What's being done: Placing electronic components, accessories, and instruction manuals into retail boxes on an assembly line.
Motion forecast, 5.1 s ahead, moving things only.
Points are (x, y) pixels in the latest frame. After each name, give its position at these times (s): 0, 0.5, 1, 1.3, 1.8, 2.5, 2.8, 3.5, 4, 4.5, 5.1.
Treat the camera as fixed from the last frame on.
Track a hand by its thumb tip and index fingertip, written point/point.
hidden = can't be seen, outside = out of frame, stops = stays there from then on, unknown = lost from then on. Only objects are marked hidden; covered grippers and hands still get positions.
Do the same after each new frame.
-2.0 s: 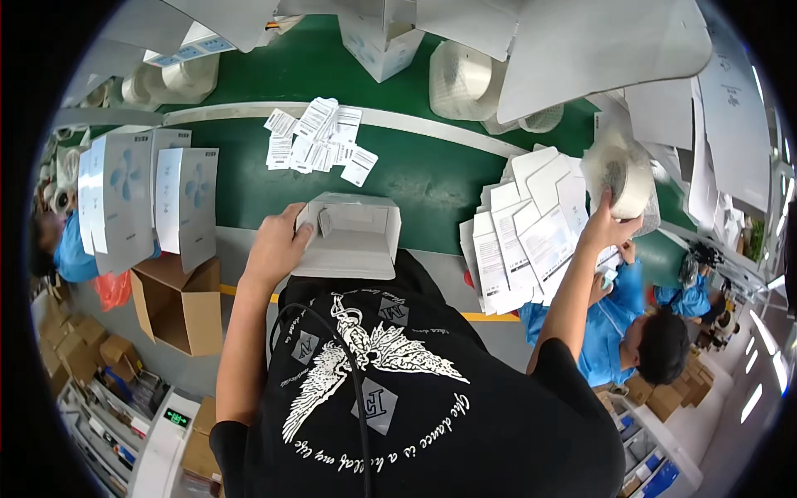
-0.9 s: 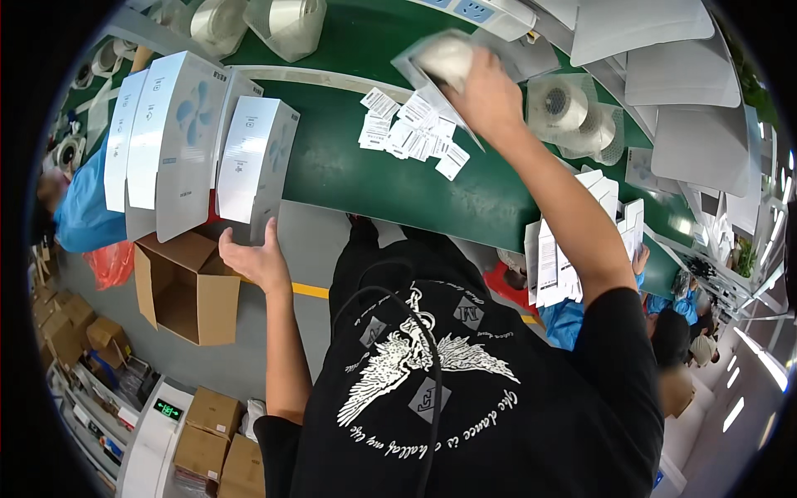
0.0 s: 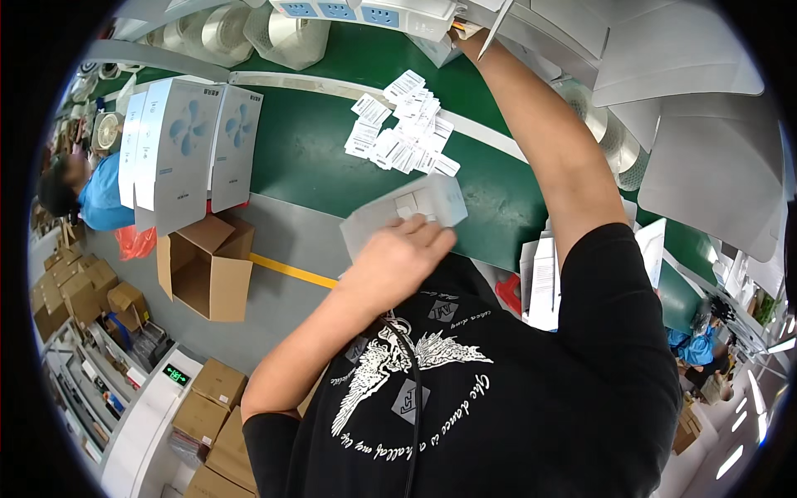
white desk fan box: (436, 47) (463, 50) stops
white desk fan box: (401, 214) (452, 239) (452, 239) (452, 239) (452, 239) (452, 239) (446, 241) (445, 258) (471, 206) (463, 46) (500, 70)
white desk fan box: (178, 149) (178, 149) (178, 149) (178, 149) (178, 149) (178, 149) (178, 149) (178, 149) (178, 149) (183, 138) (398, 214)
bagged white fan: (577, 107) (577, 107) (577, 107) (577, 107) (577, 107) (577, 107) (601, 154) (524, 261) (466, 201) hidden hidden
small white instruction leaflet: hidden hidden (437, 178) (447, 170) (524, 185) (473, 155) (440, 226) hidden hidden hidden hidden
left hand: (427, 255)/(443, 237) (445, 108)/(428, 77) (429, 151)/(412, 118) (413, 210)/(405, 187) (441, 198)/(438, 183) (420, 229)/(413, 203) (398, 243)/(390, 220) (430, 214)/(443, 185) (326, 188)/(313, 172) (175, 205)/(172, 202) (361, 249)/(359, 241)
right hand: (424, 29)/(432, 4) (517, 127)/(518, 123) (449, 175)/(453, 159) (454, 170)/(462, 156) (533, 188)/(539, 181) (492, 156)/(499, 149) (606, 128)/(635, 128) (532, 304)/(559, 275) (495, 222)/(497, 179) (504, 27)/(515, 11) (455, 177)/(463, 171)

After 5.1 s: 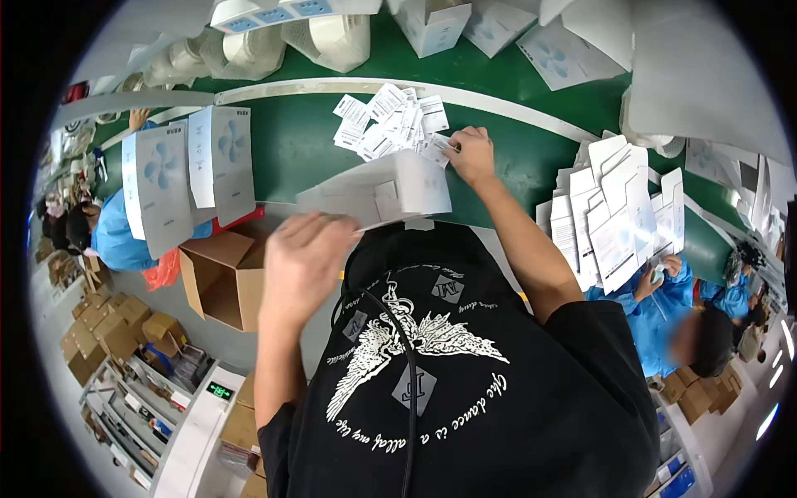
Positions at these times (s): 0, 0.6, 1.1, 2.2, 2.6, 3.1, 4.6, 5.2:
white desk fan box: (376, 193) (480, 208) (441, 218) (468, 240) (656, 166) (633, 103) (660, 133) (660, 133)
white desk fan box: hidden hidden hidden (630, 212) (630, 212) (630, 212) (638, 222) (463, 192)
bagged white fan: (650, 134) (650, 134) (625, 105) (473, 205) (663, 185) hidden hidden hidden
small white instruction leaflet: (437, 148) (467, 203) (467, 203) hidden hidden hidden hidden hidden
left hand: (348, 236)/(345, 228) (483, 223)/(471, 196) (415, 209)/(389, 187) (451, 187)/(453, 175) (362, 209)/(359, 201) (351, 272)/(350, 266) (488, 209)/(504, 188) (392, 177)/(392, 161)
right hand: (450, 148)/(457, 140) (572, 172)/(587, 150) (617, 99)/(631, 91) (488, 231)/(475, 198) (642, 201)/(659, 175) (665, 87)/(671, 88) (623, 259)/(627, 245) outside

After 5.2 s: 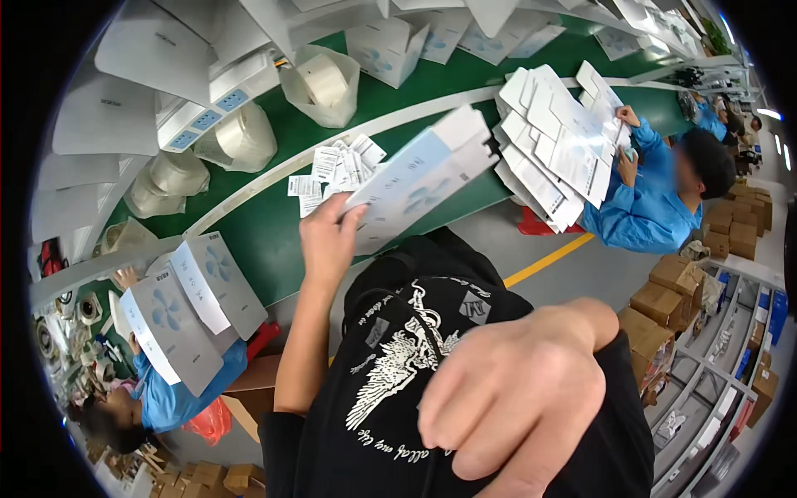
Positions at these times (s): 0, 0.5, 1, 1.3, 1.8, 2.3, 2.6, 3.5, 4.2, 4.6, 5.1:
white desk fan box: (417, 178) (354, 194) (366, 190) (367, 219) (386, 223) (404, 216) (405, 229) (343, 236) (405, 232) (411, 226) (419, 227)
bagged white fan: (321, 85) (321, 85) (321, 85) (321, 85) (321, 85) (321, 85) (321, 85) (321, 85) (321, 85) (407, 79) (415, 202)
small white instruction leaflet: hidden hidden hidden hidden hidden hidden (387, 177) (415, 174) (397, 229) (397, 229) hidden
left hand: (360, 210)/(353, 198) (329, 246)/(320, 241) (341, 238)/(335, 234) (352, 245)/(314, 225) (399, 265)/(347, 212) (408, 254)/(378, 232) (409, 245)/(360, 216) (320, 268)/(343, 247) (329, 191)/(332, 198) (379, 196)/(374, 191) (393, 191)/(390, 196)
right hand: outside/(482, 482) (403, 156)/(422, 114) (409, 145)/(426, 123) (422, 177)/(426, 171) (382, 228)/(401, 227) (418, 186)/(412, 187) (405, 216)/(404, 205) (416, 171)/(422, 168) (379, 75)/(402, 40) (420, 79)/(453, 55) (442, 232)/(420, 192)

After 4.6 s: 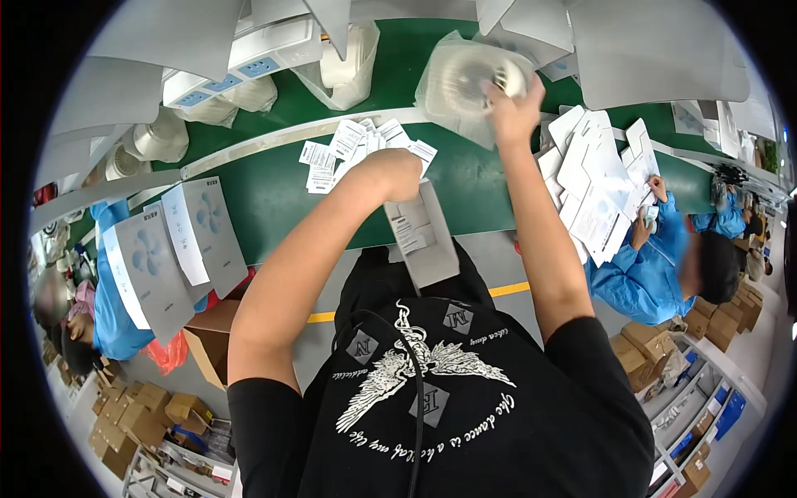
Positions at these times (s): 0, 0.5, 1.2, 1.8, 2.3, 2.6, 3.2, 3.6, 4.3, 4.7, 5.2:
white desk fan box: (421, 234) (429, 245) (454, 56) (491, 57) stops
white desk fan box: (600, 181) (600, 181) (600, 181) (604, 192) (609, 201) (498, 262) (388, 192) (338, 207) (400, 253) (401, 238) (417, 246)
bagged white fan: (473, 85) (436, 216) hidden hidden hidden hidden hidden hidden hidden hidden hidden
left hand: (399, 193)/(396, 183) (415, 193)/(410, 195) (342, 328)/(345, 326) (310, 328)/(312, 326) (395, 225)/(402, 208) (470, 264)/(483, 237) (334, 286)/(324, 274) (312, 239)/(294, 217) (377, 266)/(354, 197) (386, 278)/(356, 226) (409, 270)/(386, 242)
right hand: (485, 86)/(527, 74) (449, 251)/(443, 208) (471, 33)/(484, 14) (546, 240)/(563, 218) (622, 262)/(627, 250) (535, 273)/(528, 263) (418, 169)/(467, 110) (377, 190)/(389, 171) (371, 247)/(380, 249) (376, 238)/(393, 232) (435, 214)/(422, 204)

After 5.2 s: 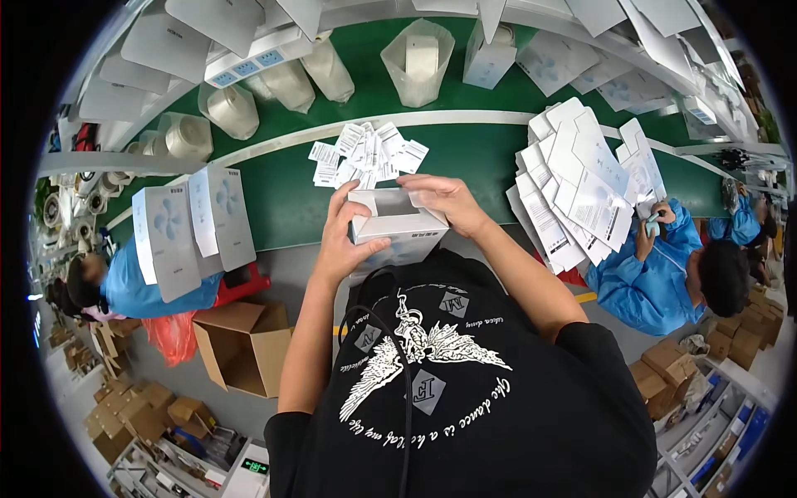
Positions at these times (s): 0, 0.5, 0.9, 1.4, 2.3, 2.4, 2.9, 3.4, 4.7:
white desk fan box: (398, 224) (365, 235) (337, 221) (382, 232) (381, 185) (384, 188) (395, 185) (393, 219) (489, 64)
bagged white fan: (417, 62) (417, 62) (417, 62) (417, 62) (417, 62) (450, 66) (449, 104) (396, 202) hidden
small white instruction leaflet: (411, 156) (411, 156) (416, 151) (420, 154) (394, 178) (394, 178) (394, 178) hidden hidden
left hand: (390, 244)/(369, 216) (360, 251)/(317, 225) (307, 223)/(335, 214) (361, 236)/(375, 250) (368, 188)/(362, 186) (371, 185)/(365, 185) (372, 174)/(369, 174) (384, 182)/(383, 178) (334, 292)/(332, 289)
right hand: (417, 197)/(407, 191) (414, 182)/(419, 171) (422, 161)/(427, 148) (430, 159)/(443, 146) (416, 127)/(440, 103) (439, 73)/(475, 55) (471, 128)/(510, 101) (422, 235)/(408, 191) (541, 207)/(572, 169)

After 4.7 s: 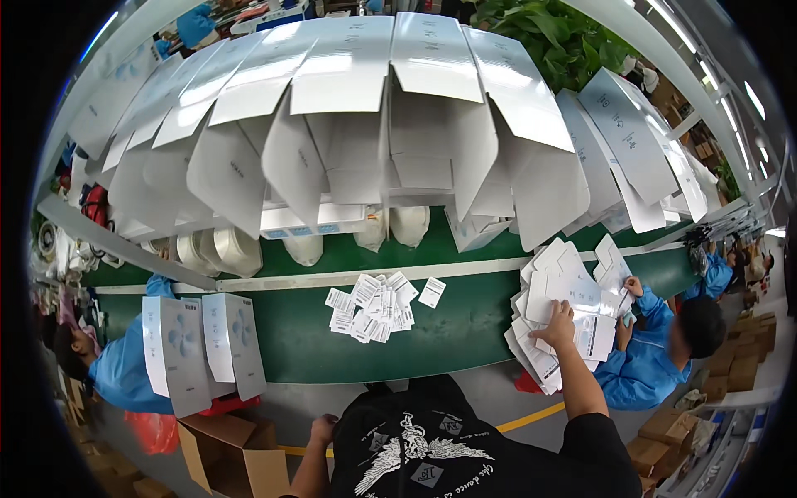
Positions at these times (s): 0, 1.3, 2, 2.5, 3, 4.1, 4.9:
white desk fan box: (570, 305) (416, 348) (436, 398) (425, 408) (379, 382) (360, 355) (388, 365)
left hand: (337, 420)/(334, 417) (383, 353)/(384, 337) (378, 292)/(379, 310) (419, 359)/(430, 355) (390, 414)/(347, 345) (355, 312)/(333, 313) (375, 387)/(352, 331)
right hand: (532, 337)/(558, 299) (464, 342)/(478, 312) (491, 392)/(469, 351) (451, 405)/(458, 394) (428, 379)/(412, 364) (390, 364)/(393, 354) (381, 346)/(403, 357)

